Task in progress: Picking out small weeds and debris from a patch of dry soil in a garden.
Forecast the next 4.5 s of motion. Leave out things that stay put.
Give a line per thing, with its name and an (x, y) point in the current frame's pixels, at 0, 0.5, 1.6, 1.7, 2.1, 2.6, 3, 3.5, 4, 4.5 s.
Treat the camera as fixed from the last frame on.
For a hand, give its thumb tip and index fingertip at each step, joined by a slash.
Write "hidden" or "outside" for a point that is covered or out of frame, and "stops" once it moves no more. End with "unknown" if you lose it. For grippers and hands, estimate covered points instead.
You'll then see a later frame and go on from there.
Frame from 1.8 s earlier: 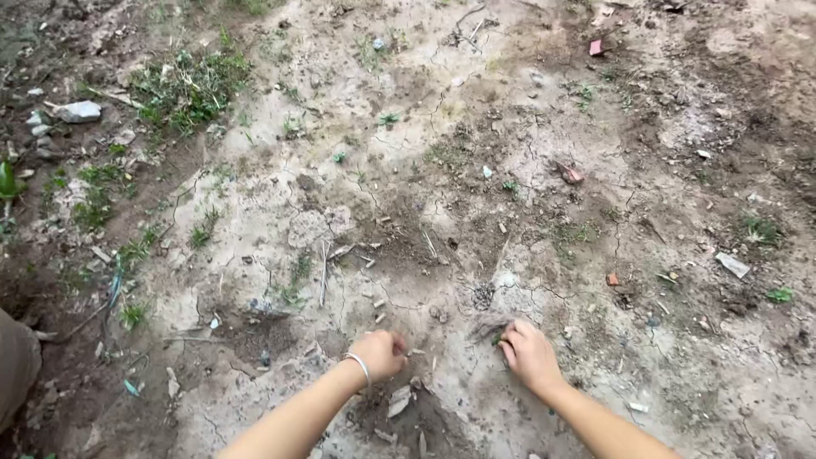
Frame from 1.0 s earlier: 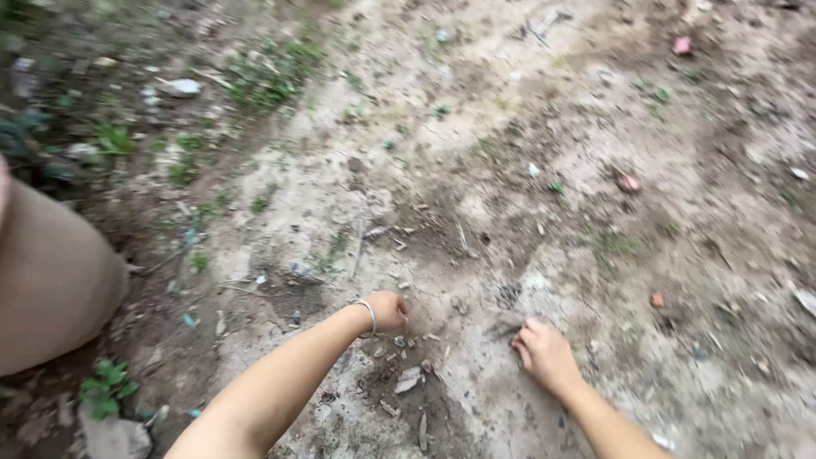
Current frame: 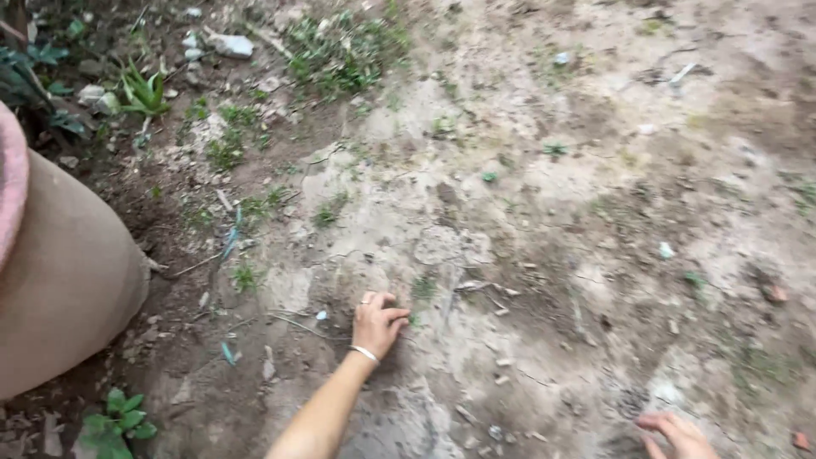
broad-leaved green weed: (117, 425) (117, 425) (117, 425) (117, 425) (117, 425) (117, 425) (117, 425) (117, 425) (117, 425) outside
left hand: (405, 321)/(407, 314) (383, 303)/(382, 301) (398, 330)/(385, 331) (395, 330)/(383, 332) (358, 317)/(353, 294) (386, 309)/(374, 309) (316, 300)/(318, 301) (227, 309)/(223, 312) (219, 316)/(217, 326) outside
right hand: (645, 438)/(640, 425) (445, 331)/(445, 321) (437, 303)/(437, 300) (420, 310)/(421, 293) (422, 306)/(425, 305) (417, 319)/(440, 311) (437, 302)/(447, 311) (402, 336)/(414, 330) stops

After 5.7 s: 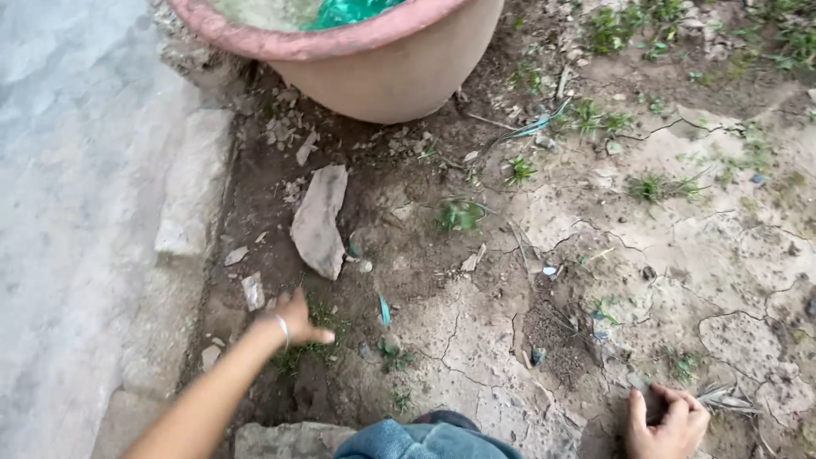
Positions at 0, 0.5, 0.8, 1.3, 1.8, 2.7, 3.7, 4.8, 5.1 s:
small grey stone: (644, 390) (650, 409) (591, 354) (340, 306) (354, 330) (358, 315) (370, 304) stops
left hand: (333, 340)/(297, 288) (320, 335)/(317, 336) (274, 327)/(277, 320) (318, 347)/(316, 350) (311, 338)/(286, 337) (305, 301)/(287, 297) (319, 292)/(318, 293) (307, 326)/(311, 325) (313, 317)/(292, 303)
right hand: (636, 396)/(654, 394) (632, 394)/(651, 400) (568, 348)/(579, 340) (340, 310)/(337, 299) (360, 342)/(359, 332) (364, 327)/(362, 316) (373, 314)/(371, 302) stops

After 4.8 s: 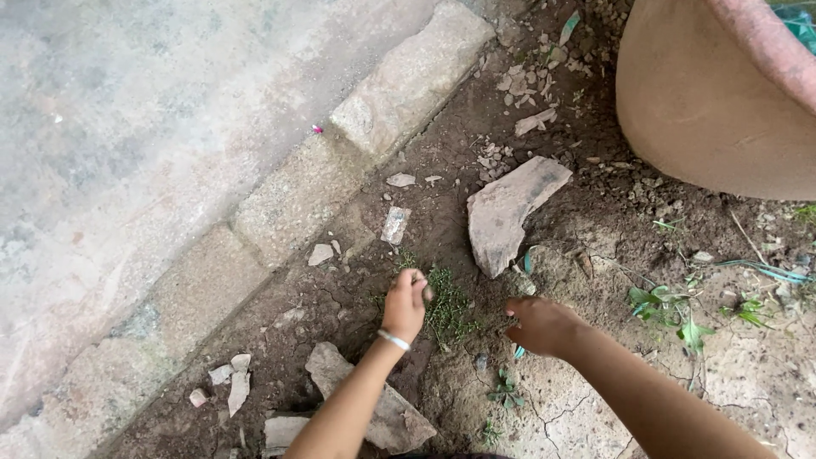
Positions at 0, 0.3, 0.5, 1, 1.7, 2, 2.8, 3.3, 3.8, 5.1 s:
small grey stone: (513, 321) (513, 319) (513, 315) (521, 313) (524, 312) (517, 317) (496, 336) hidden hidden hidden
left hand: (424, 280)/(426, 282) (443, 281)/(428, 250) (447, 284)/(443, 284) (452, 320)/(440, 284) (422, 287)/(420, 286) (460, 328)/(452, 326) (439, 311)/(437, 308) (404, 265)/(397, 246) (388, 285)/(387, 289) (409, 299)/(413, 302)
right hand: (511, 332)/(507, 317) (514, 329)/(510, 313) (511, 327)/(510, 311) (518, 327)/(517, 310) (521, 324)/(520, 310) (514, 330)/(513, 315) (506, 350)/(494, 330) (517, 354)/(507, 325) (516, 350)/(507, 327) (519, 352)/(515, 329)

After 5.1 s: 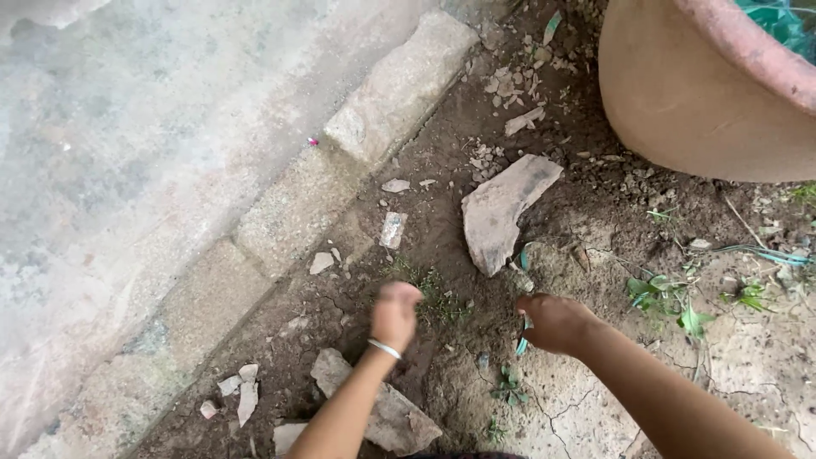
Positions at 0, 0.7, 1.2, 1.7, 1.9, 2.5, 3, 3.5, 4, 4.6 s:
broad-leaved green weed: (666, 300) (666, 300) (666, 300) (666, 300) (663, 326) outside stops
small bright green grass tuft: (748, 297) (748, 297) (748, 297) (748, 297) (748, 297) (772, 332) (749, 333) hidden hidden hidden
left hand: (415, 294)/(419, 296) (454, 306)/(448, 309) (453, 307)/(445, 298) (414, 309)/(416, 306) (442, 309)/(457, 287) (735, 333)/(741, 331) (717, 332)/(709, 324) (727, 359)/(745, 298) (747, 370)/(720, 360) (703, 338)/(699, 319)
right hand: (529, 335)/(522, 313) (533, 337)/(522, 315) (523, 335)/(521, 316) (591, 303)/(579, 307) (659, 333)/(677, 315) outside outside (777, 399)/(794, 380) (695, 363)/(723, 333) (729, 339)/(737, 341)

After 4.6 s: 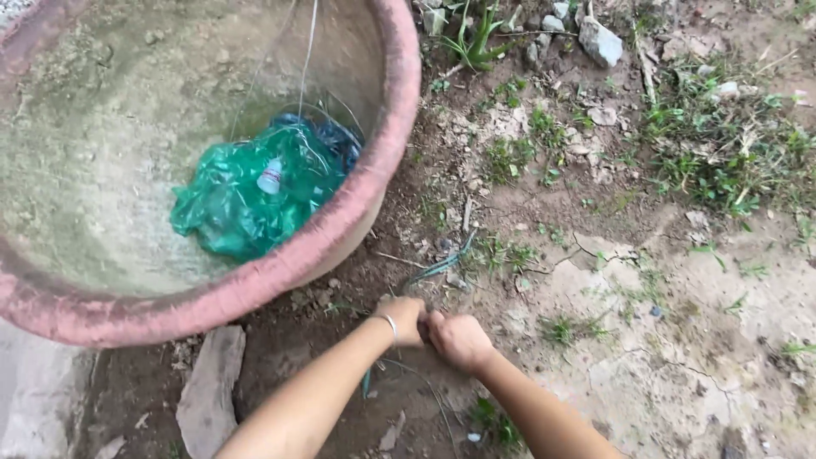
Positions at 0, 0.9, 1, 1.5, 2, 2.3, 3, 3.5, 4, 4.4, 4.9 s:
grass tuft with soil: (561, 330) (561, 330) (561, 330) (561, 330) (562, 327) (571, 325) (587, 333) (585, 338) (622, 396) (562, 358) (562, 358)
left hand: (420, 342)/(419, 323) (431, 305)/(421, 312) (429, 309)/(419, 317) (425, 299)/(423, 314) (477, 331)/(459, 346) (470, 353)/(455, 362) (535, 342)/(525, 345) (536, 344)/(524, 348) (528, 330)/(519, 338) (488, 290)/(485, 286) (475, 264)/(468, 235)
right hand: (430, 332)/(438, 327) (477, 359)/(485, 344) (475, 364)/(485, 349) (478, 370)/(486, 358) (562, 343)/(566, 321) (581, 329)/(583, 334) (572, 338)/(606, 336) (578, 338)/(587, 354) (620, 395)/(589, 397) (581, 335)/(597, 358) (577, 346)/(584, 369)

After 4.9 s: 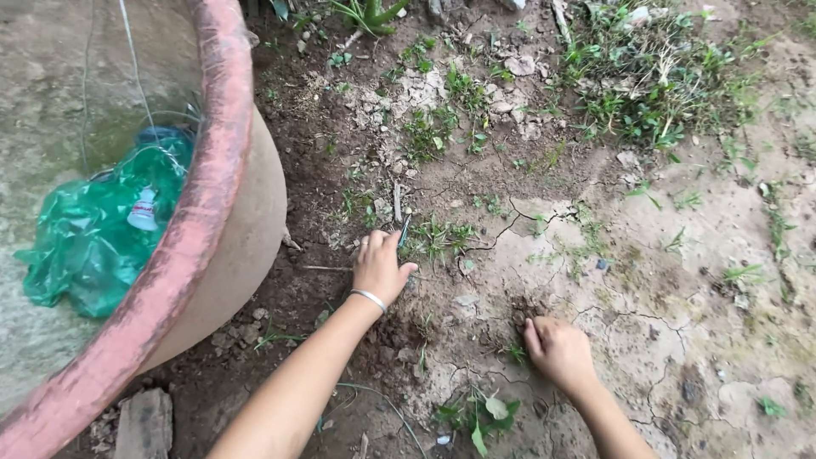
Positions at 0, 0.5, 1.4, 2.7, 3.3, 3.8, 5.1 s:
left hand: (411, 264)/(396, 233) (400, 267)/(399, 269) (397, 258)/(397, 266) (339, 198)/(341, 203) (333, 194)/(329, 191) (346, 203)/(349, 211) (388, 240)/(385, 240)
right hand: (531, 323)/(542, 345) (548, 351)/(543, 357) (537, 351)/(551, 352) stops

